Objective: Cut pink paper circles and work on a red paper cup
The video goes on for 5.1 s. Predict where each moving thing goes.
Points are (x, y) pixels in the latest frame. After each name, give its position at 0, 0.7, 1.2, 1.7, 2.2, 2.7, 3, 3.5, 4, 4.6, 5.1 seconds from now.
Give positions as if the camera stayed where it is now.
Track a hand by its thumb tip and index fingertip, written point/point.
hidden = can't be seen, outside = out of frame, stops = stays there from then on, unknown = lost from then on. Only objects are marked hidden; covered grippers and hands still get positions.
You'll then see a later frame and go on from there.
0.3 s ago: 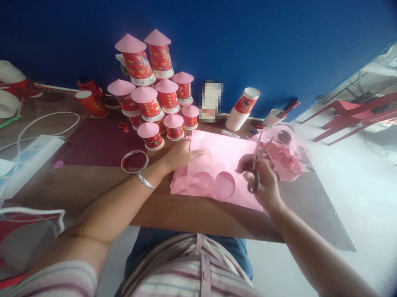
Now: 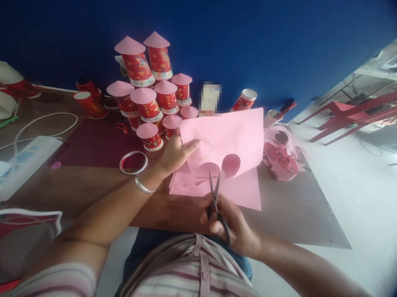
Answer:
black-handled scissors: (215, 203) (209, 189) (213, 184) (214, 185) (215, 185) (216, 185) (217, 185) stops
pink paper sheet with circular cutouts: (223, 145) (221, 156) (222, 156) (221, 156) (222, 155) (221, 155) (221, 155) (221, 156) (222, 156) stops
left hand: (203, 141)/(193, 147) (212, 150)/(210, 147) (210, 150)/(208, 149) (211, 151)/(209, 148) (212, 152)/(210, 150) (212, 151)/(211, 146) (212, 151)/(211, 145) (213, 151)/(211, 145) (210, 151)/(209, 154) (211, 153)/(213, 150) (212, 153)/(214, 148)
right hand: (213, 232)/(203, 212) (204, 192)/(197, 190) (207, 186)/(202, 188) (207, 184)/(204, 191) (204, 185)/(205, 192) (205, 185)/(206, 194) (205, 185)/(207, 195) (205, 185)/(207, 196) (206, 186)/(208, 197) stops

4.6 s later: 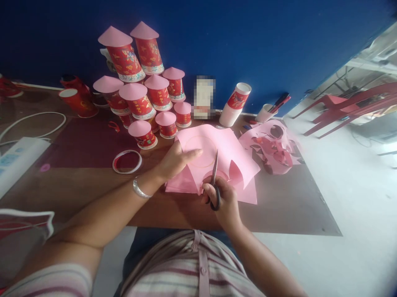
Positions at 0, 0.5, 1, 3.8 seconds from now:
pink paper sheet with circular cutouts: (218, 154) (218, 155) (218, 155) (220, 162)
right hand: (202, 182)/(204, 189) (204, 181)/(206, 192) (204, 182)/(207, 192) (209, 183)/(214, 195)

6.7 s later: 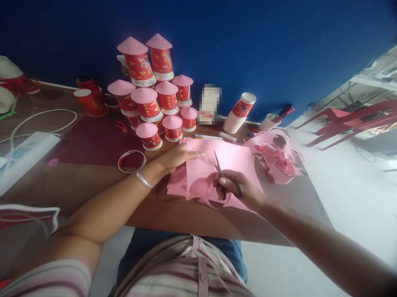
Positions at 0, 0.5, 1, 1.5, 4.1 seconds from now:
black-handled scissors: (221, 175) (216, 165) (217, 167) stops
left hand: (206, 155)/(208, 149) (206, 153)/(207, 145) (205, 154)/(206, 146) (205, 154)/(206, 145) (200, 156)/(191, 149)
right hand: (218, 178)/(216, 187) (213, 167)/(214, 177) (213, 170)/(213, 177) (213, 169)/(214, 177) (211, 172)/(215, 179)

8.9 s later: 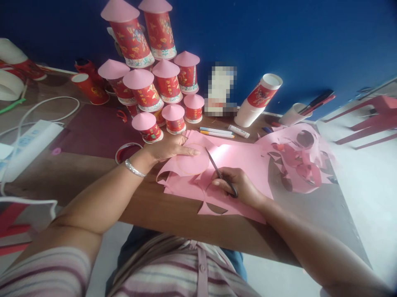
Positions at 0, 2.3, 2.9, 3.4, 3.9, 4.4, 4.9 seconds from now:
left hand: (196, 153)/(187, 148) (200, 151)/(184, 155) (200, 153)/(184, 156) (201, 153)/(185, 157) (199, 155)/(185, 158) (200, 159)/(186, 160) (201, 160)/(185, 160)

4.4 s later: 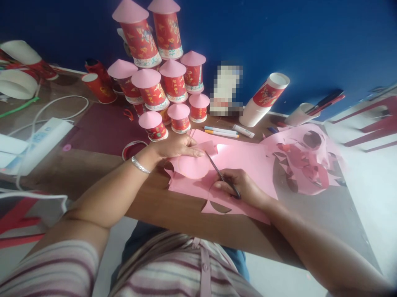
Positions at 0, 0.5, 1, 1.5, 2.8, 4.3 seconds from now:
black-handled scissors: (222, 177) (222, 178) (221, 178) (221, 178) (232, 165) (228, 167)
right hand: (212, 185)/(221, 188) (212, 185)/(225, 190) (211, 186)/(221, 191) (211, 184)/(223, 192) (226, 165)/(230, 180) (218, 171)/(221, 176)

